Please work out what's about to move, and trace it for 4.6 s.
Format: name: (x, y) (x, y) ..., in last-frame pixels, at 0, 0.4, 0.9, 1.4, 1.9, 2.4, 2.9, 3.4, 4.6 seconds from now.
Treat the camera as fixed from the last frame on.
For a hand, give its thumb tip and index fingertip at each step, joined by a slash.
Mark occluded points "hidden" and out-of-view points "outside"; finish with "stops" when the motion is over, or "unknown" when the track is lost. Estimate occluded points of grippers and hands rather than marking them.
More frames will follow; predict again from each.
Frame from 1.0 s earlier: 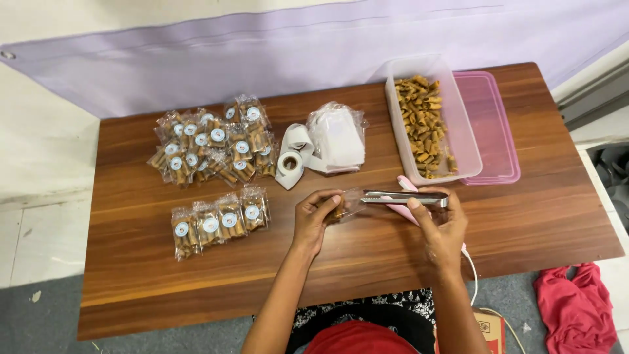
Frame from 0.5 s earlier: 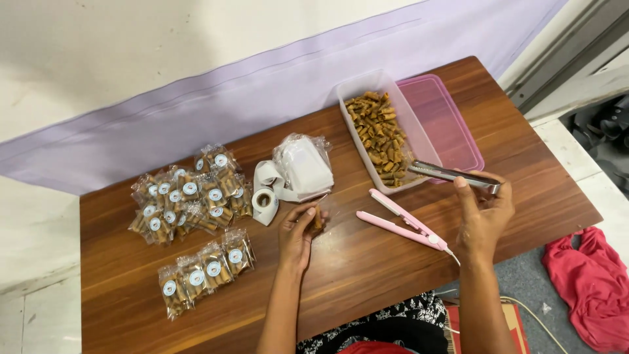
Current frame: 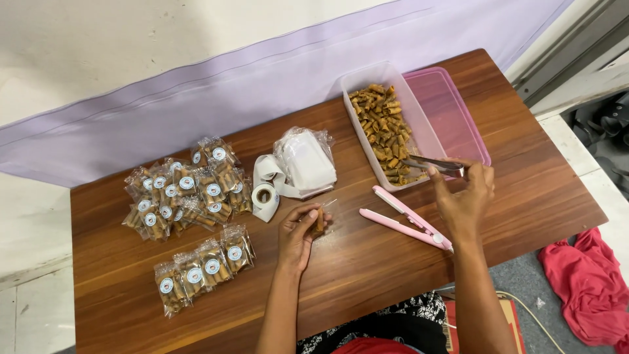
metal tongs: (435, 165) (427, 170) (440, 156) (426, 161) (425, 161) (404, 149) (411, 148) (411, 149) (417, 165)
right hand: (431, 171)/(453, 163) (424, 177)/(441, 168) (436, 162)/(456, 153) (423, 168)/(439, 159) (419, 166)/(440, 159) (401, 152)/(420, 144) (410, 153)/(429, 146) (409, 153)/(427, 146) (417, 169)/(433, 158)

